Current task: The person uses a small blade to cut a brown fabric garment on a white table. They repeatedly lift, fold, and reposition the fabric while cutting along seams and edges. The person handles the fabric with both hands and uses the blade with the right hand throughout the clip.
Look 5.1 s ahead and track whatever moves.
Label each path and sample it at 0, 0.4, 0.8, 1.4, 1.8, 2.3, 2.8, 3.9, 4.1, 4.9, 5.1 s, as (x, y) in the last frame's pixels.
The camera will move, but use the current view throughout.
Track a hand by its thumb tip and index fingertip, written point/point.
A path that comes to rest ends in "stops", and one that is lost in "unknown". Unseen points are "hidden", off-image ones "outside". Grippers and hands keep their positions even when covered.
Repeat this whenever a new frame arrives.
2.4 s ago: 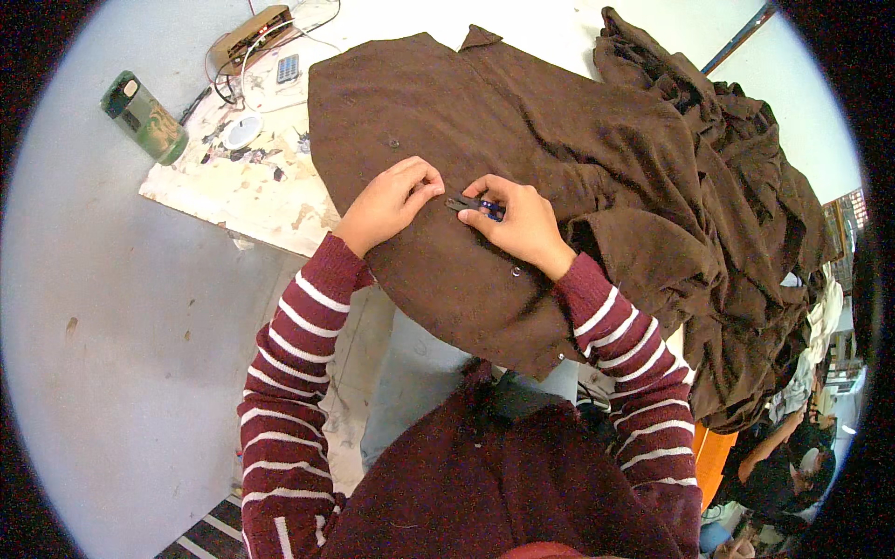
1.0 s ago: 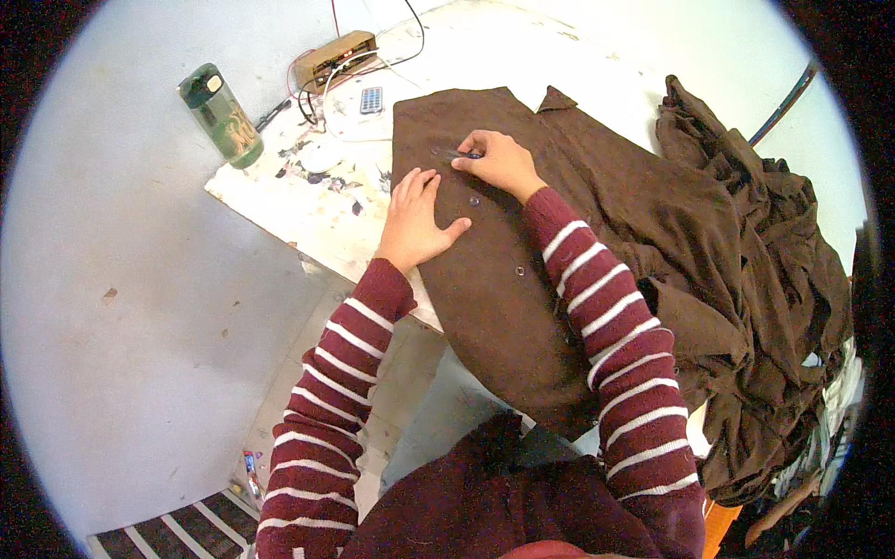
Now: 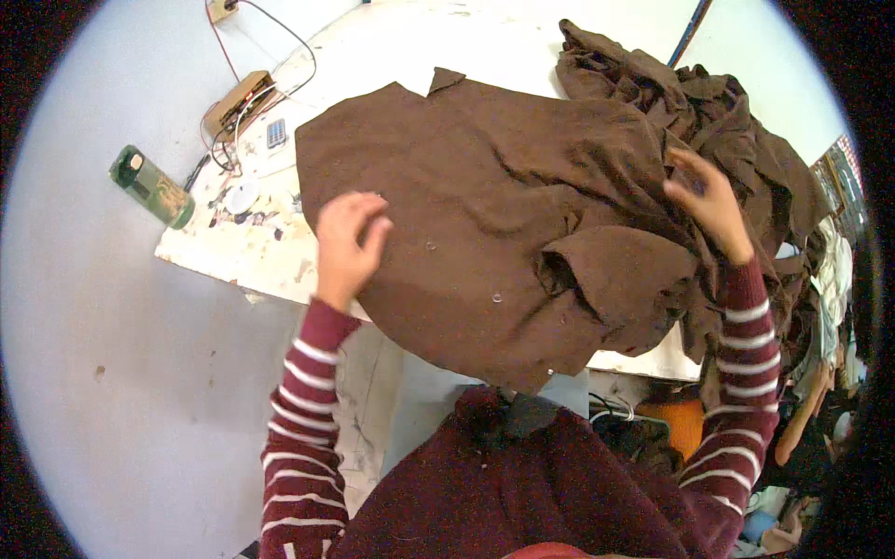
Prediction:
blue-handled thread snips: (695, 183) (682, 275) (676, 289) (679, 294) (679, 296) (746, 205) (508, 185) (495, 203) (525, 156) (609, 167) (543, 251)
brown button-up shirt: (496, 217) (498, 215) (510, 212) (507, 220) (516, 212) (544, 229) (519, 241) (523, 270) (520, 257) (529, 246) (566, 213)
left hand: (385, 221)/(376, 202) (496, 293)/(496, 273) (414, 95)/(405, 94) (328, 66)/(325, 68) (393, 94)/(386, 95) (442, 170)/(439, 170) (341, 117)/(342, 119) (455, 264)/(458, 241) (457, 261)/(459, 238) (479, 231)/(465, 222) (492, 251)/(478, 238)
right hand: (641, 163)/(641, 131) (663, 260)/(673, 238) (655, 273)/(669, 250) (657, 283)/(672, 261) (657, 285)/(669, 265) (725, 202)/(723, 180) (497, 186)/(502, 183) (482, 203)/(497, 196) (504, 160)/(516, 163) (571, 161)/(574, 141) (524, 264)/(527, 229)

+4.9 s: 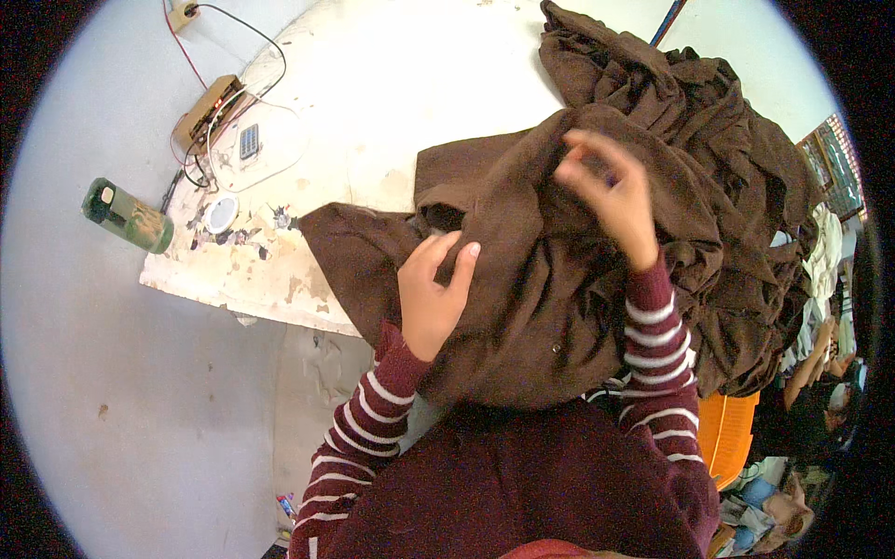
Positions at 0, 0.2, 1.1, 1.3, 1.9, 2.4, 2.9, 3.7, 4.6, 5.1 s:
blue-handled thread snips: (604, 172) (539, 264) (572, 303) (584, 303) (579, 328) (575, 347) (580, 349) (606, 349) (652, 327) (626, 373)
brown button-up shirt: (524, 259) (562, 223) (612, 258) (616, 257) (596, 280) (602, 280) (599, 277) (598, 279) (584, 304) (605, 290)
left hand: (473, 246)/(456, 237) (487, 266)/(472, 253) (528, 305)/(520, 288) (533, 309)/(522, 294) (534, 328)/(522, 313) (536, 340)/(534, 324) (532, 341)/(535, 325) (541, 351)/(545, 336) (495, 334)/(497, 330) (529, 363)/(523, 348)
right hand: (565, 166)/(567, 143) (520, 279)/(522, 240) (552, 301)/(555, 288) (561, 296)/(562, 285) (697, 278)/(683, 272) (557, 351)/(563, 337) (560, 348)/(565, 337) (576, 350)/(594, 303) (629, 314)/(640, 298) (586, 380)/(593, 320)

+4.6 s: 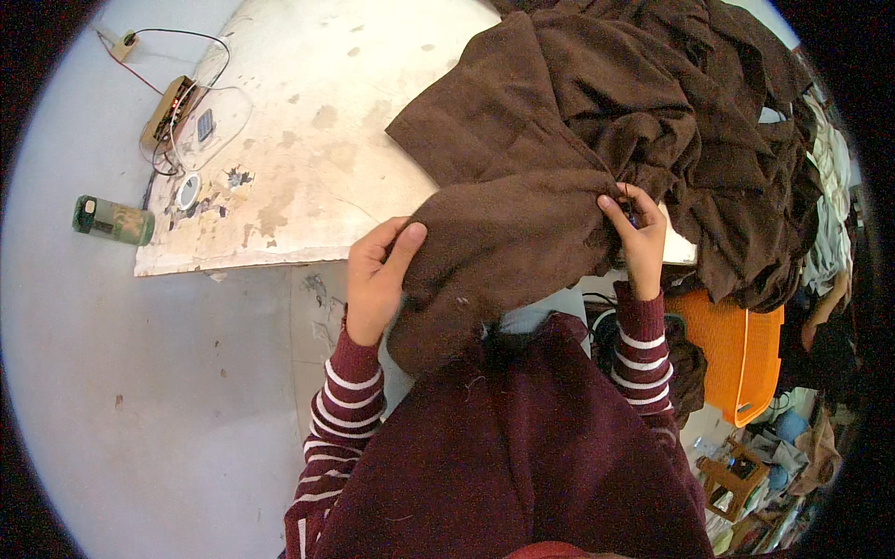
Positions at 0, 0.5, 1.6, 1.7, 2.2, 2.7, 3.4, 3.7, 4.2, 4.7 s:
blue-handled thread snips: (631, 214) (572, 245) (708, 230) (712, 220) (786, 178) (775, 179) (761, 181) (755, 182) (704, 141) (650, 109)
brown button-up shirt: (531, 189) (527, 153) (512, 134) (517, 130) (570, 109) outside (475, 132) (492, 150) (496, 159) (497, 169)
left hand: (418, 227)/(430, 227) (448, 248)/(448, 237) (186, 179)/(170, 162) (360, 237)/(347, 207) (258, 220)/(265, 190) unknown
right hand: (599, 201)/(611, 183) (521, 259)/(510, 184) (697, 212)/(707, 193) (700, 199)/(710, 181) (771, 153)/(769, 152) unknown

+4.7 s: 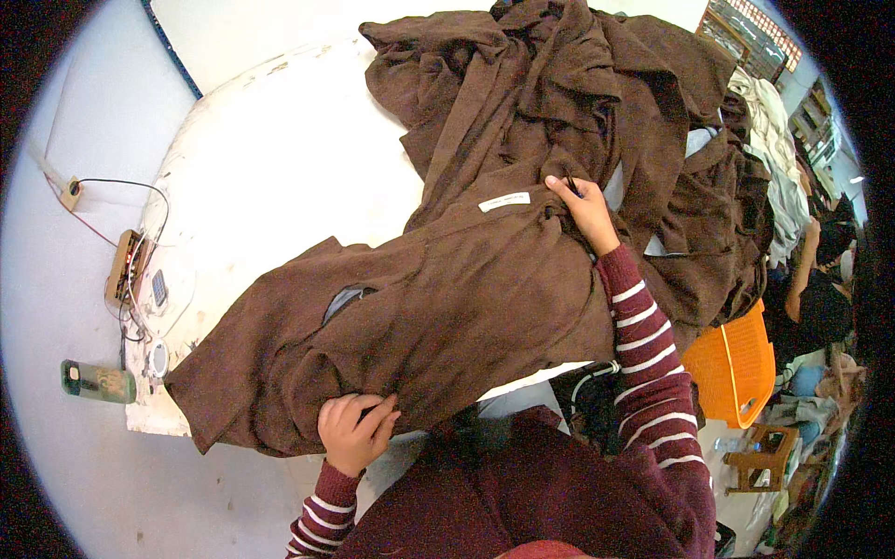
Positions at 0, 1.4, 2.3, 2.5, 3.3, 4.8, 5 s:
blue-handled thread snips: (572, 187) (584, 185) (411, 303) (386, 310) hidden (618, 342) (621, 336)
brown button-up shirt: (427, 314) (414, 333) (381, 367) (370, 373) (391, 347) (427, 266) (420, 267)
left hand: (391, 412)/(388, 404) (340, 241)/(329, 229) (305, 300)/(311, 290) (307, 308)/(313, 295) (254, 303)/(263, 294) (235, 420)/(228, 405) (273, 413)/(257, 393)
right hand: (548, 180)/(550, 196) (559, 179)/(560, 193) (384, 319)/(389, 282) (354, 317)/(367, 285) (473, 136)/(465, 154) (600, 329)/(602, 316) (605, 317)/(614, 294)

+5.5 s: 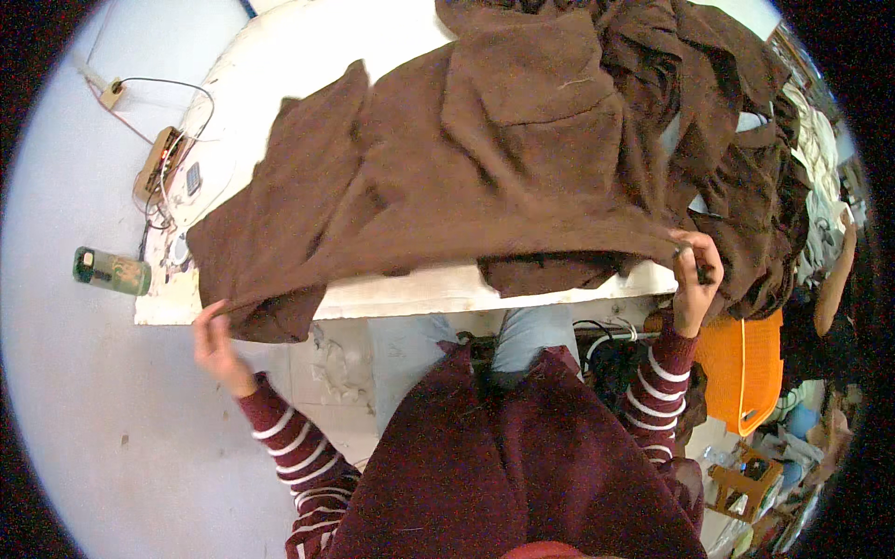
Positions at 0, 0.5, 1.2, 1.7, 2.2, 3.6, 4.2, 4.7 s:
blue-handled thread snips: (702, 274) (626, 236) (627, 244) (604, 159) hidden hidden (619, 319) (644, 342)
brown button-up shirt: (441, 182) (449, 193) (427, 191) (363, 214) (405, 151) (438, 236) (443, 232) (418, 217)
left hand: (218, 316)/(221, 306) (216, 301)/(215, 295) (278, 295)/(261, 270) (230, 290)/(226, 278) (46, 196)/(49, 178) (183, 352)/(183, 333) (212, 281)/(206, 274) (207, 278)/(204, 273)
right hand: (678, 246)/(675, 240) (604, 232)/(593, 238) (590, 220)/(596, 194) (583, 164)/(594, 132) unknown

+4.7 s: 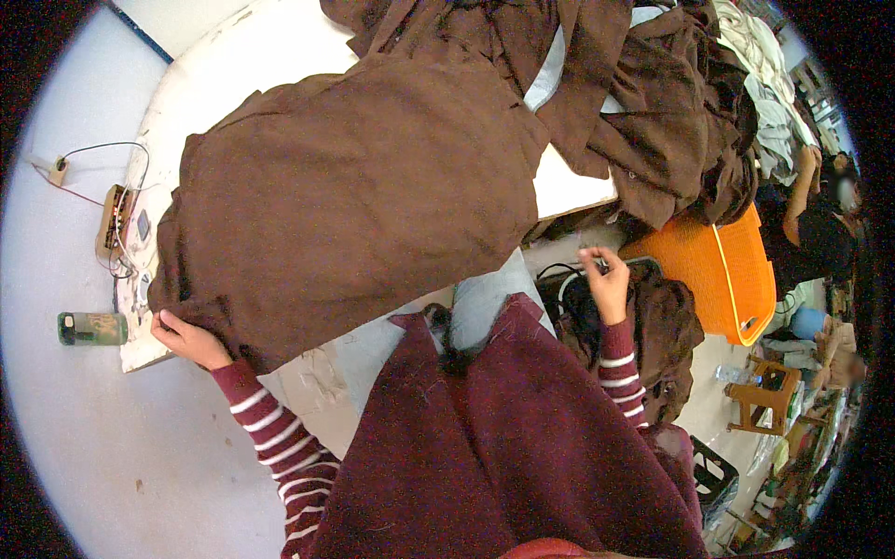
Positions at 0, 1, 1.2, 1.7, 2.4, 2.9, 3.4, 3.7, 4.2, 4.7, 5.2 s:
blue-handled thread snips: (601, 266) hidden hidden hidden hidden (291, 321) (562, 109) (654, 60) (552, 156) (522, 131) (570, 187)
brown button-up shirt: (350, 203) (573, 326) (485, 312) (627, 334) stops
brown button-up shirt: hidden (443, 112) (453, 104) (401, 94) (353, 131) (342, 298) (204, 26) (405, 96) (373, 153) (364, 177) (377, 173)
left hand: (164, 305)/(163, 302) (376, 133)/(360, 114) (377, 115)/(352, 100) (282, 176)/(293, 158) (240, 203)/(220, 182) (245, 374)/(244, 337) unknown
right hand: (576, 254)/(580, 249) (744, 349)/(758, 352) (570, 311)/(584, 292) (724, 303)/(736, 302) (319, 190)/(289, 175) (320, 375)/(301, 348) unknown

